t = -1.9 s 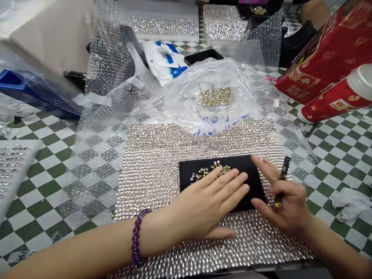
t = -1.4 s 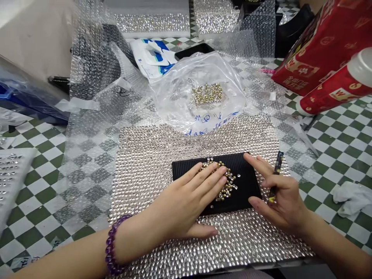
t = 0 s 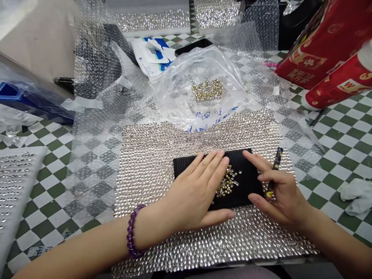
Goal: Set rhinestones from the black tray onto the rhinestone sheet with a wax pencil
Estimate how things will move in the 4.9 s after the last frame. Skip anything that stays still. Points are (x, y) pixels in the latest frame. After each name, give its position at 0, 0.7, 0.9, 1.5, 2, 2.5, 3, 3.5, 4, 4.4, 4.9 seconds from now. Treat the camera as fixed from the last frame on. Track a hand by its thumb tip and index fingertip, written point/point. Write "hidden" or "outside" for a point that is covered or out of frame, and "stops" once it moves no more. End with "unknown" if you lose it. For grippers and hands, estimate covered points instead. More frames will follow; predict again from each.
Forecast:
black and yellow wax pencil: (274, 171) (293, 174) (303, 172) (293, 171) (285, 171) (271, 175) (269, 175) (271, 174) (278, 173) (250, 220) (222, 209)
black grooved tray: (217, 181) (217, 181) (217, 181) (218, 181) (222, 188) (215, 188) (216, 188) (216, 188) (216, 188) (220, 193) (220, 193)
pile of loose gold and silver rhinestones: (217, 178) (208, 175) (209, 174) (219, 176) (220, 184) (223, 185) (214, 186) (207, 185) (212, 188) (217, 192) (215, 187)
left hand: (238, 218)/(227, 160) (261, 211)/(257, 167) (263, 219)/(256, 173) (212, 171)/(214, 147) (225, 207)/(212, 158) (237, 212)/(225, 165) (246, 207)/(240, 169) (250, 214)/(254, 176) (254, 216)/(256, 180) (187, 186)/(212, 180) (201, 223)/(198, 174)
right hand: (247, 191)/(256, 184) (256, 193)/(270, 186) (264, 191)/(280, 187) (257, 189)/(271, 179) (254, 189)/(263, 180) (248, 191)/(254, 186) (247, 191)/(252, 184) (248, 191)/(253, 182) (252, 193)/(262, 182) (225, 258)/(233, 239) (196, 253)/(208, 223)

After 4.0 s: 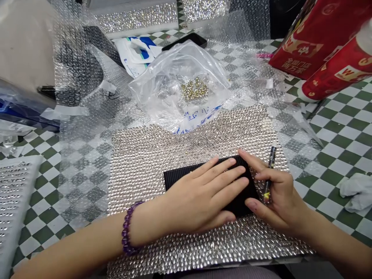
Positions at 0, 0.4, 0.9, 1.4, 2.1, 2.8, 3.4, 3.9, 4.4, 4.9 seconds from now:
black and yellow wax pencil: (269, 173) (241, 223) (214, 210) (236, 213) (245, 212) (243, 215) (230, 196) (244, 203) (235, 201) (232, 208)
pile of loose gold and silver rhinestones: (203, 189) (206, 193) (207, 187) (209, 189) (209, 185) (209, 184) (210, 189) (211, 189) (213, 185) (211, 191)
left hand: (242, 220)/(246, 181) (175, 190)/(197, 184) (190, 227)/(186, 178) (202, 234)/(200, 184) (213, 259)/(210, 201) (214, 258)/(209, 202) (216, 246)/(208, 184) (216, 256)/(207, 189) (218, 253)/(209, 189) (195, 238)/(198, 196)
right hand: (243, 193)/(252, 183) (215, 262)/(222, 243) (189, 255)/(200, 225) (209, 248)/(217, 224) (219, 249)/(227, 224) (218, 254)/(226, 227) (208, 231)/(214, 209) (219, 244)/(225, 217) (212, 251)/(219, 215) (213, 255)/(218, 222)

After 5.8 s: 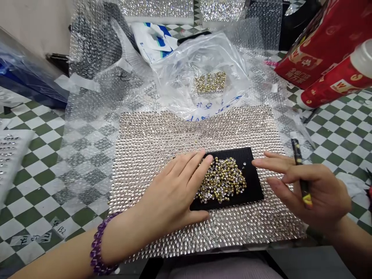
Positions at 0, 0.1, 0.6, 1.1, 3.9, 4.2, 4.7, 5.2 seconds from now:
black and yellow wax pencil: (301, 170) (308, 164) (313, 152) (289, 142) (269, 113) (263, 157) (250, 157) (244, 160)
black grooved tray: (216, 179) (216, 179) (216, 179) (216, 179) (197, 170) stops
left hand: (207, 214)/(211, 158) (207, 213)/(211, 158) (204, 219)/(211, 161) (213, 225)/(206, 153) (177, 180)/(190, 158) (192, 192)/(191, 154) (193, 191)/(194, 153) (195, 193)/(193, 157)
right hand: (265, 178)/(278, 185) (270, 174)/(284, 180) (276, 164)/(290, 170) (259, 156)/(267, 165) (284, 119)/(270, 116) (237, 155)/(252, 156) (222, 151)/(239, 164) (221, 152)/(236, 167)

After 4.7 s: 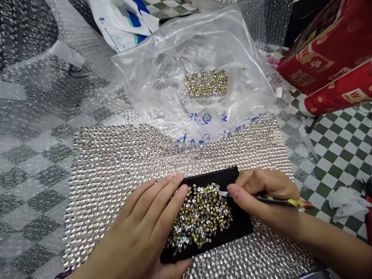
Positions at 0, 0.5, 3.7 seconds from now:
black and yellow wax pencil: (267, 199) (258, 200) (276, 193)
right hand: (228, 184)/(252, 208) (225, 184)/(247, 210) (243, 178)/(274, 198)

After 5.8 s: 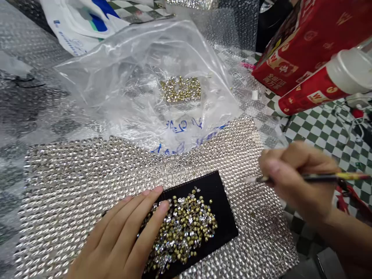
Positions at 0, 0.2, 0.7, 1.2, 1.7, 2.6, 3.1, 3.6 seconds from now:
black and yellow wax pencil: (308, 178) (247, 211) (250, 211) (265, 212) (265, 214) (319, 142) (292, 131) (332, 151)
left hand: (168, 250)/(165, 204) (170, 252)/(167, 204) (171, 251)/(167, 203) (169, 253)/(165, 204) (176, 255)/(168, 203) unknown
right hand: (260, 160)/(291, 184) (215, 202)/(248, 221) (219, 196)/(251, 215) (233, 194)/(262, 216) (232, 196)/(261, 219) (282, 124)/(295, 148) (264, 117)/(281, 135) (288, 127)/(306, 156)

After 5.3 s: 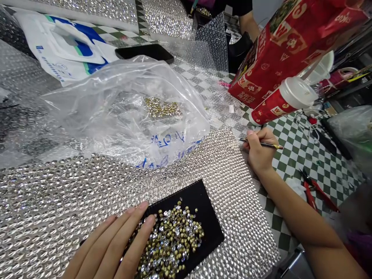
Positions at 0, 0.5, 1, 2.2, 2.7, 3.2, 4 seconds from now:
black and yellow wax pencil: (261, 143) (261, 145) (279, 167) (275, 144) (261, 141) (272, 154) (242, 196)
right hand: (248, 131)/(254, 144) (246, 133)/(253, 146) (253, 149)/(267, 169) (254, 128)/(264, 145) (243, 129)/(255, 145) (250, 138)/(262, 158) (215, 182)/(243, 199)

